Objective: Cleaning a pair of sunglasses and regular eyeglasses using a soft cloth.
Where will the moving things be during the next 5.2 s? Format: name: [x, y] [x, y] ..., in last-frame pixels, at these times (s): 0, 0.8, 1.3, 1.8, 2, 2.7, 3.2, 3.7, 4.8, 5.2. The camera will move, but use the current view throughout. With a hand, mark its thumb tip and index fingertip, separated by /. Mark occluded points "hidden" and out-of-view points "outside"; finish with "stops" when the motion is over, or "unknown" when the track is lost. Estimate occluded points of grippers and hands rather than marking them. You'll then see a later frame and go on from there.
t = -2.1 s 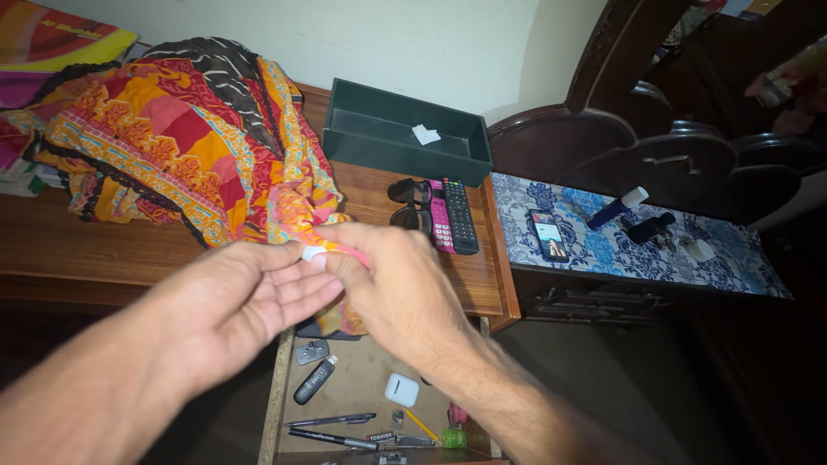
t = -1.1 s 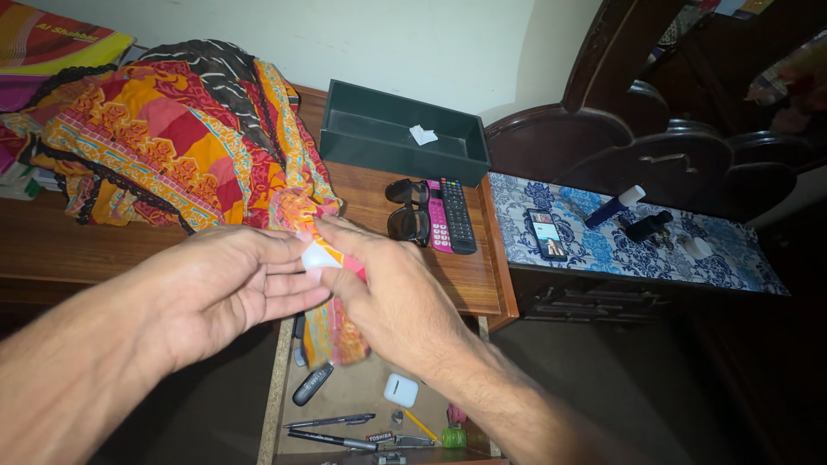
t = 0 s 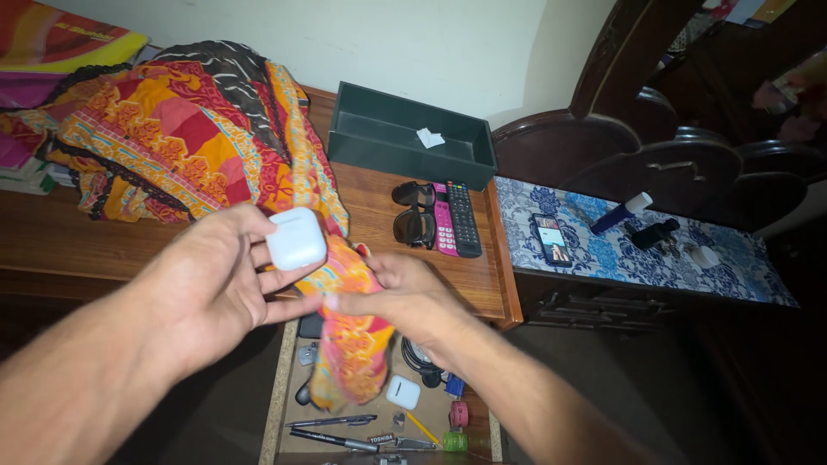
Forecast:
orange and red patterned cloth: [207, 151] [219, 140] [232, 159] stops
white earbuds case: [296, 239] [279, 248] [329, 338] [433, 398] [443, 404] [433, 412] [441, 416] stops
dark sunglasses with red accents: [413, 214] [413, 214] [413, 214] [413, 214] [413, 214] [413, 214] [413, 214] [425, 217] [439, 227] [435, 249]
left hand: [275, 226]/[297, 220] [265, 202]/[291, 221] [336, 292]/[339, 317] [304, 366]/[312, 376] [262, 379]/[278, 385] [246, 338]/[261, 371] [283, 322]/[297, 361] [278, 334]/[297, 368] [333, 303]/[346, 334] [337, 291]/[353, 317]
right hand: [336, 300]/[345, 270] [400, 147]/[402, 126] [357, 330]/[346, 329] [441, 396]/[446, 400] [448, 406]/[459, 409] [452, 409]/[446, 409] [440, 309]/[437, 314] [424, 234]/[436, 236] [454, 252]/[445, 250] [463, 290]/[451, 288]

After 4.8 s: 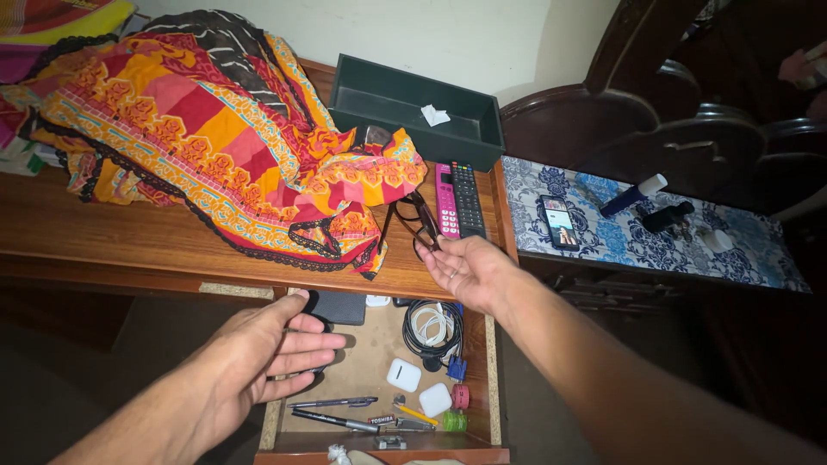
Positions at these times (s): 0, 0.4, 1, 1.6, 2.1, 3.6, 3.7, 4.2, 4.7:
orange and red patterned cloth: [213, 136] [213, 136] [213, 136] [187, 163] [194, 160] [142, 145] [140, 143] [130, 139] [169, 155]
dark sunglasses with red accents: [419, 220] [413, 244] [290, 311] [201, 318] [195, 310] [273, 328] [246, 284] [247, 256] [236, 247]
left hand: [305, 298]/[319, 331] [308, 286]/[327, 313] [304, 284]/[313, 301] [220, 261]/[240, 283] [215, 258]/[234, 269] [241, 209]/[302, 229] [212, 201]/[277, 209] [202, 192]/[271, 188] [176, 179]/[225, 184]
right hand: [442, 242]/[432, 240] [449, 283]/[437, 281] [363, 325]/[360, 331] [355, 287]/[361, 274] [376, 223]/[393, 244] [250, 291]/[286, 231] [251, 311]/[266, 247] [257, 334]/[261, 253] [359, 228]/[319, 263]

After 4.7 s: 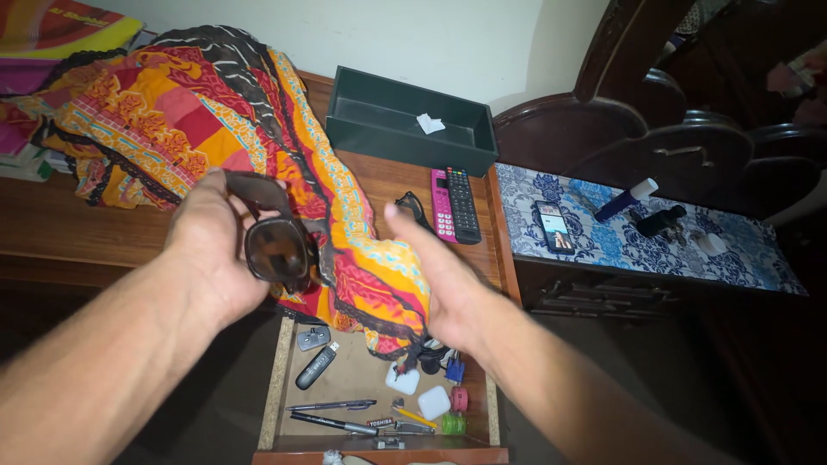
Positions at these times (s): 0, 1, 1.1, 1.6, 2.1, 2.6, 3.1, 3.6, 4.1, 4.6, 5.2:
orange and red patterned cloth: [220, 149] [194, 134] [190, 134] [197, 137] [199, 137] [189, 130] [198, 135] [195, 135] [198, 146] [236, 120] [216, 138]
dark sunglasses with red accents: [274, 234] [308, 291] [289, 242] [283, 224] [306, 276] [247, 179] [263, 212] [279, 246] [294, 280] [303, 280] [283, 271]
left hand: [217, 174]/[262, 178] [290, 171]/[328, 179] [266, 149]/[310, 159] [234, 165]/[262, 162] [287, 178]/[322, 174] [229, 151]/[286, 150] [279, 188]/[319, 190] [283, 185]/[314, 176] [247, 210]/[294, 221] [267, 208]/[324, 224] [254, 210]/[297, 252]
right hand: [387, 216]/[346, 251] [294, 233]/[324, 181] [285, 256]/[291, 188] [307, 266]/[318, 204] [282, 216]/[314, 176] [266, 297]/[290, 211] [296, 220]/[308, 185] [269, 240]/[295, 184] [353, 265]/[336, 265] [443, 11]/outside [363, 230]/[350, 239]

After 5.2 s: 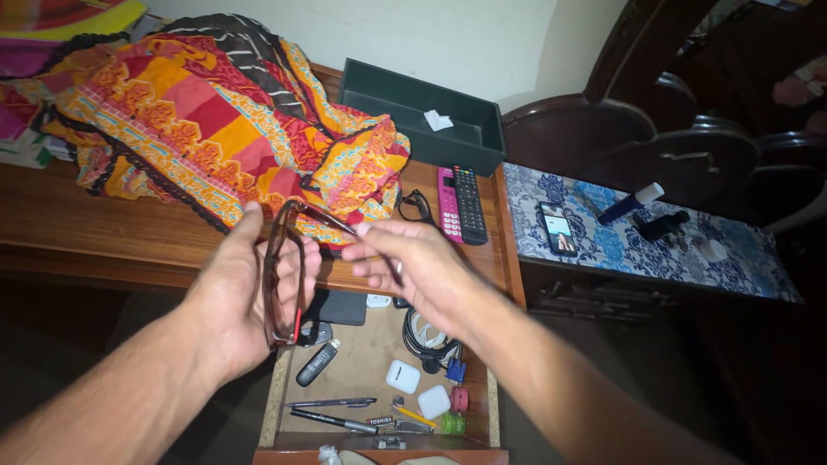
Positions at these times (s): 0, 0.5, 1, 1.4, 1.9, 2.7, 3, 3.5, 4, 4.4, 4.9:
orange and red patterned cloth: [226, 129] [226, 129] [226, 129] [226, 129] [218, 142] [197, 135] [190, 135] [193, 135] [194, 137] [196, 134] [206, 134]
dark sunglasses with red accents: [284, 271] [288, 285] [298, 232] [303, 250] [231, 295] [310, 193] [326, 198] [332, 177] [328, 190] [333, 195] [312, 202]
left hand: [256, 207]/[298, 251] [297, 266]/[280, 269] [325, 290]/[313, 312] [279, 297]/[243, 265] [204, 312]/[216, 325] [287, 213]/[310, 228] [314, 197]/[342, 220] [304, 201]/[332, 222] [338, 224]/[340, 239] [340, 255]/[342, 223] [285, 234]/[310, 240]
right hand: [366, 231]/[353, 239] [377, 248]/[363, 246] [373, 239]/[366, 232] [391, 225]/[386, 232] [366, 231]/[362, 233] [341, 219]/[313, 227] [325, 218]/[301, 227] [333, 224]/[317, 226] [331, 219]/[318, 229] [341, 204]/[313, 198] [365, 192]/[344, 191]

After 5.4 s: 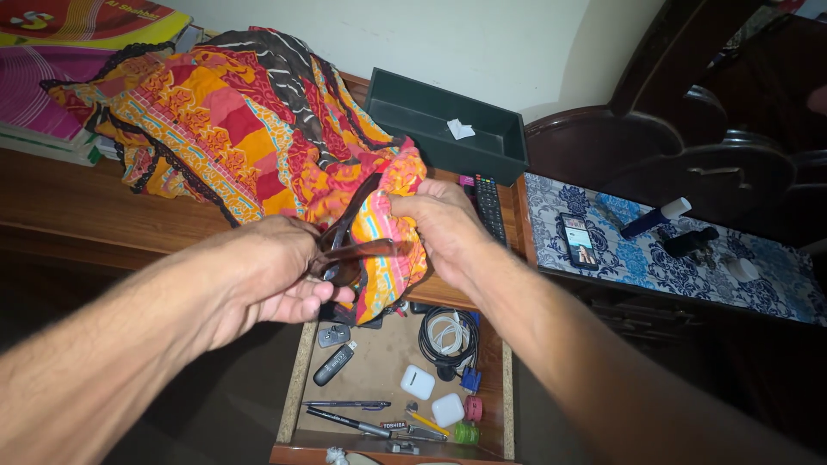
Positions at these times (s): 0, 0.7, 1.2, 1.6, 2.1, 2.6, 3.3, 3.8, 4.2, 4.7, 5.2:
orange and red patterned cloth: [248, 142] [249, 144] [252, 147] [248, 145] [241, 143] [243, 141] [239, 139] [236, 142] [230, 143] [247, 134] [248, 143]
dark sunglasses with red accents: [348, 232] [360, 238] [346, 231] [346, 235] [337, 231] [306, 210] [316, 250] [311, 240] [302, 228] [302, 222] [284, 210]
left hand: [324, 242]/[343, 265] [334, 241]/[356, 260] [310, 237]/[331, 249] [323, 220]/[345, 229] [317, 214]/[344, 227] [297, 221]/[323, 226] [329, 224]/[351, 220] [315, 206]/[338, 232] [290, 203]/[312, 231] [293, 214]/[308, 228] [284, 247]/[255, 186]
right hand: [386, 201]/[374, 195] [400, 209]/[388, 196] [412, 215]/[395, 199] [405, 215]/[403, 180] [397, 213]/[377, 194] [395, 228]/[383, 216] [359, 216]/[369, 198] [362, 228]/[346, 203] [397, 214]/[399, 195] [415, 117]/[407, 95] [422, 162]/[432, 152]

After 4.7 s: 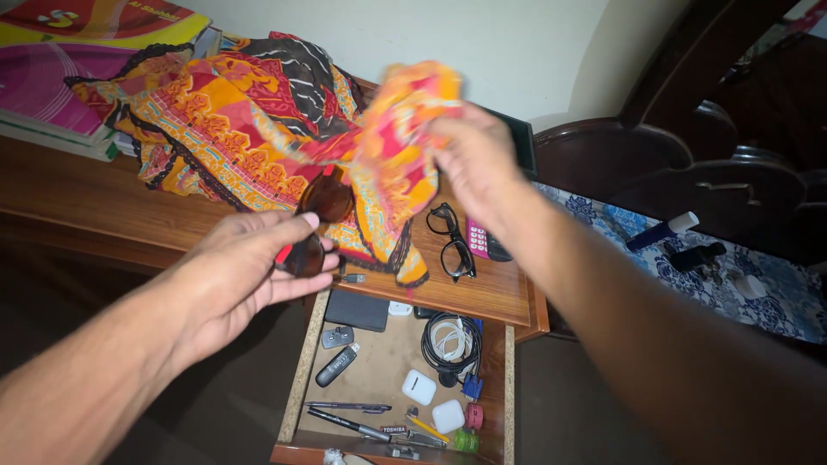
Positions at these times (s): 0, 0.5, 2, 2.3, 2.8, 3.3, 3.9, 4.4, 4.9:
orange and red patterned cloth: [265, 136] [266, 145] [249, 134] [253, 138] [263, 136] [271, 154] stops
dark sunglasses with red accents: [317, 225] [298, 213] [296, 219] [302, 226] [332, 208] [356, 292] [384, 399] [413, 391] [370, 387]
left hand: [308, 217]/[321, 232] [296, 249]/[271, 188] [309, 249]/[284, 179] [318, 246]/[289, 182] [321, 243]/[288, 180] [346, 332]/[338, 289] [358, 368]/[338, 383] [298, 375]/[288, 391] [249, 404]/[237, 421]
right hand: [431, 125]/[424, 103] [436, 170]/[446, 160] [365, 254]/[327, 237] [375, 249]/[336, 235] [430, 175]/[432, 149] [422, 263]/[415, 270] [426, 407]/[422, 403] [436, 397]/[448, 397] [401, 388]/[405, 382]

